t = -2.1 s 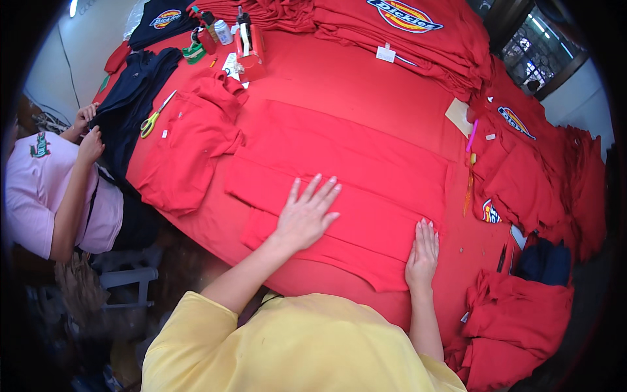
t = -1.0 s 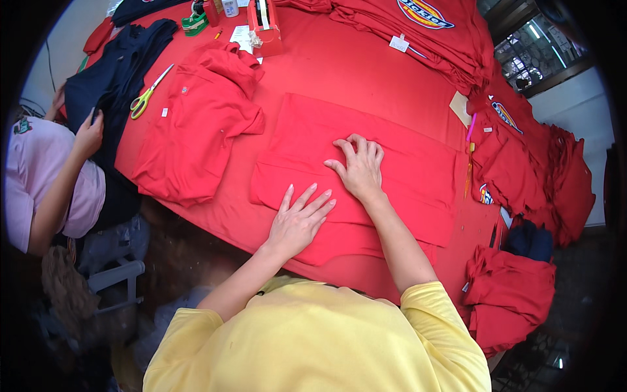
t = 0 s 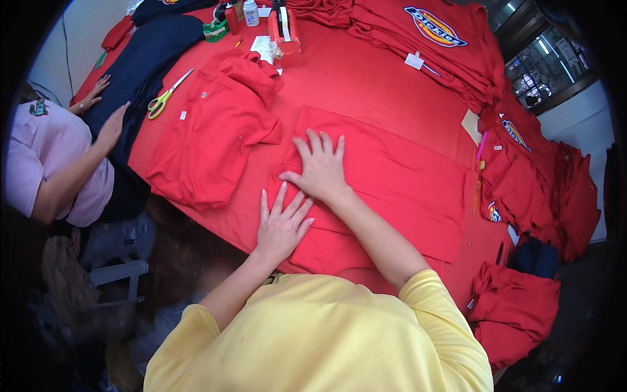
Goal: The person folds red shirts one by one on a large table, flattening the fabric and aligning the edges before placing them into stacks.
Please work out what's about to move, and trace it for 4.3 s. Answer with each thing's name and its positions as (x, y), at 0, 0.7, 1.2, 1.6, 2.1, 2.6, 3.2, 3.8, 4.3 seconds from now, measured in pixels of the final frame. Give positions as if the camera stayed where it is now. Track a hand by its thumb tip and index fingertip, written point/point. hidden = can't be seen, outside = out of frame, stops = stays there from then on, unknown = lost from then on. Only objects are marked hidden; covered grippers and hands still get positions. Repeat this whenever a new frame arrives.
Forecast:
red sleeveless Dickies shirt: (367, 194) (366, 194) (370, 195) (370, 197) (367, 198) (367, 197) (367, 201) (363, 212) (367, 200)
left hand: (310, 222)/(310, 198) (281, 177)/(281, 161) (282, 177)/(283, 160) (269, 186)/(274, 180) (317, 232)/(329, 220) (325, 243)/(334, 222) (271, 184)/(274, 178) (272, 166)/(275, 164) (272, 101)/(267, 103)
right hand: (282, 172)/(300, 139) (374, 190)/(377, 187) (377, 191)/(382, 190) (370, 235)/(366, 230) (363, 234)/(351, 217) (359, 237)/(347, 213) (438, 246)/(441, 234) (470, 218)/(463, 221) (507, 193)/(505, 197)

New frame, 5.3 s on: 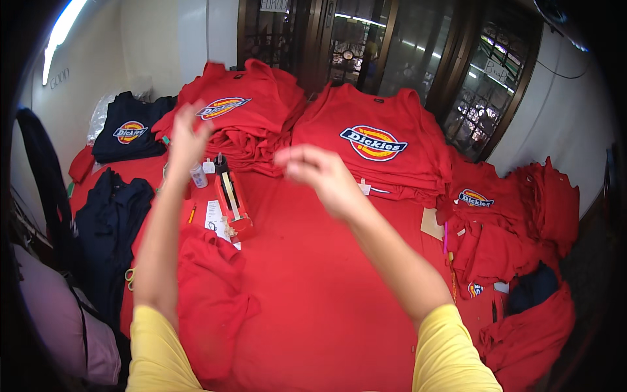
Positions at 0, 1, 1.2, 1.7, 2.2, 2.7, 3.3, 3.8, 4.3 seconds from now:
red sleeveless Dickies shirt: (531, 328) (531, 328) (533, 337) (533, 324) (342, 359) (321, 372) (343, 382) (351, 371) (353, 361)
left hand: (208, 122)/(201, 106) (329, 319)/(327, 301) (334, 315)/(334, 298) (350, 314)/(343, 297) (338, 381)/(332, 355) (347, 359)/(320, 339) outside/(360, 381) (391, 344)/(391, 340) (395, 344)/(395, 322)

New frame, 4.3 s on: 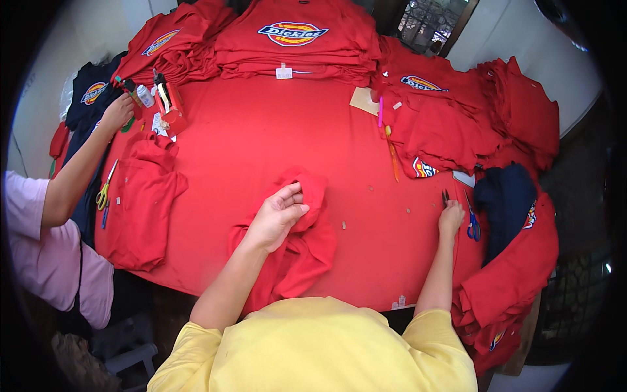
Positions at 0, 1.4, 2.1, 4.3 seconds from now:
red sleeveless Dickies shirt: (286, 245) (283, 252) (283, 253) (207, 365)
black thread snips: (446, 199) (328, 203) (323, 211) (450, 251)
left hand: (306, 206)/(308, 184) (306, 186)/(310, 187) (307, 192)/(310, 196) (148, 343)/(157, 335)
right hand: (446, 201)/(447, 203) (321, 209)/(329, 206) (319, 214)/(326, 216) (294, 327)/(280, 331)

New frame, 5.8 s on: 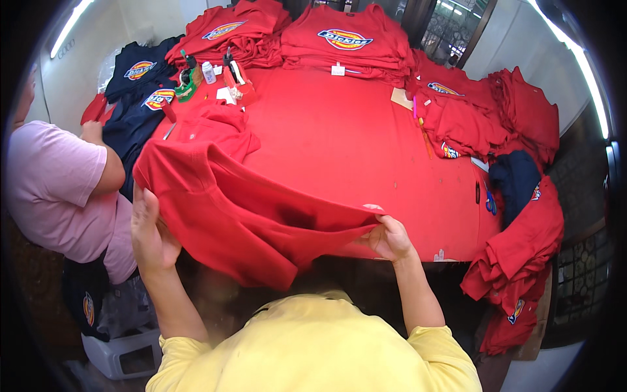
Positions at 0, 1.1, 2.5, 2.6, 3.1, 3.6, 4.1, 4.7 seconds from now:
red sleeveless Dickies shirt: (250, 220) (294, 258) (312, 260) (327, 261) (371, 225) (343, 197) (342, 191) (346, 194)
left hand: (141, 196)/(151, 163) (257, 264)/(275, 256) (209, 231)/(220, 229) (223, 232)/(234, 228) (209, 141)/(221, 129) (291, 126)/(279, 120) (305, 121)/(300, 117) (382, 137)/(375, 130)
right hand: (378, 212)/(361, 207) (327, 237)/(316, 224) (421, 261)/(397, 245) (434, 252)/(418, 239) (509, 198)/(503, 195) (408, 142)/(407, 137) (382, 133)/(387, 130) (455, 172)/(458, 168)

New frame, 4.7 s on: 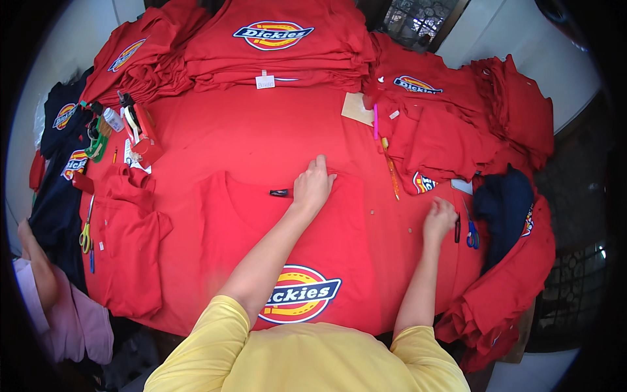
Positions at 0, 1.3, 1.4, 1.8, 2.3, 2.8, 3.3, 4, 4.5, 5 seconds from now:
red sleeveless Dickies shirt: (289, 260) (286, 268) (286, 268) (283, 271) (280, 266) (283, 265) (287, 260) stops
black thread snips: (458, 228) (335, 215) (336, 214) (352, 218) (348, 222) (387, 210) (450, 225) (452, 234) stops
left hand: (332, 176)/(322, 166) (326, 217)/(315, 186) (327, 218)/(316, 186) (329, 223)/(320, 191) (326, 231)/(325, 228) (334, 223)/(328, 230) (327, 178)/(324, 187) (215, 168)/(204, 168) (199, 197)/(188, 208) (199, 161)/(215, 166)
right hand: (432, 205)/(436, 199) (337, 222)/(339, 202) (340, 221)/(341, 202) (333, 214)/(339, 204) (334, 216)/(339, 217) (377, 211)/(383, 201) (447, 225)/(456, 222) (330, 160)/(342, 157) (364, 189)/(362, 193) (367, 155)/(339, 159)

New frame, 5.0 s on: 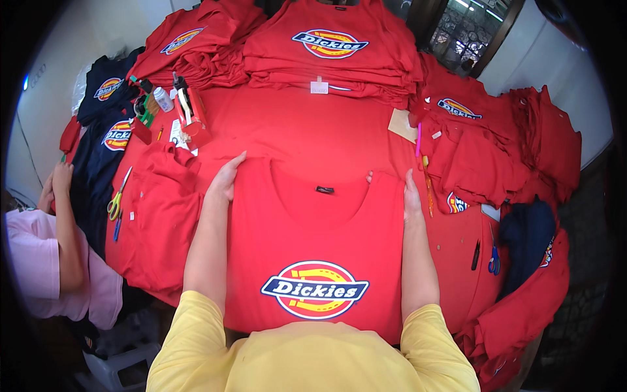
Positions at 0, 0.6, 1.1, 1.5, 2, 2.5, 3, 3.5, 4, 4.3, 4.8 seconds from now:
red sleeveless Dickies shirt: (315, 255) (321, 275) (314, 288) (316, 282) (316, 296) (314, 273) (294, 270) (318, 273) (324, 272) (306, 269) (284, 272)
left hand: (246, 151)/(261, 158) (340, 287)/(333, 252) (341, 338)/(343, 282) (297, 288)/(308, 269) (206, 256)/(217, 263) (234, 247)/(236, 238) (285, 295)/(279, 272) (289, 254)/(297, 246) (287, 255)/(285, 250) (214, 205)/(210, 206) (284, 268)/(281, 259)
right hand: (407, 167)/(380, 168) (341, 281)/(328, 263) (337, 324)/(323, 278) (368, 280)/(348, 264) (440, 262)/(427, 252) (383, 203)/(384, 207) (295, 111)/(296, 109) (313, 268)/(313, 264) (369, 287)/(379, 283) (393, 239)/(394, 237) (349, 284)/(335, 281)

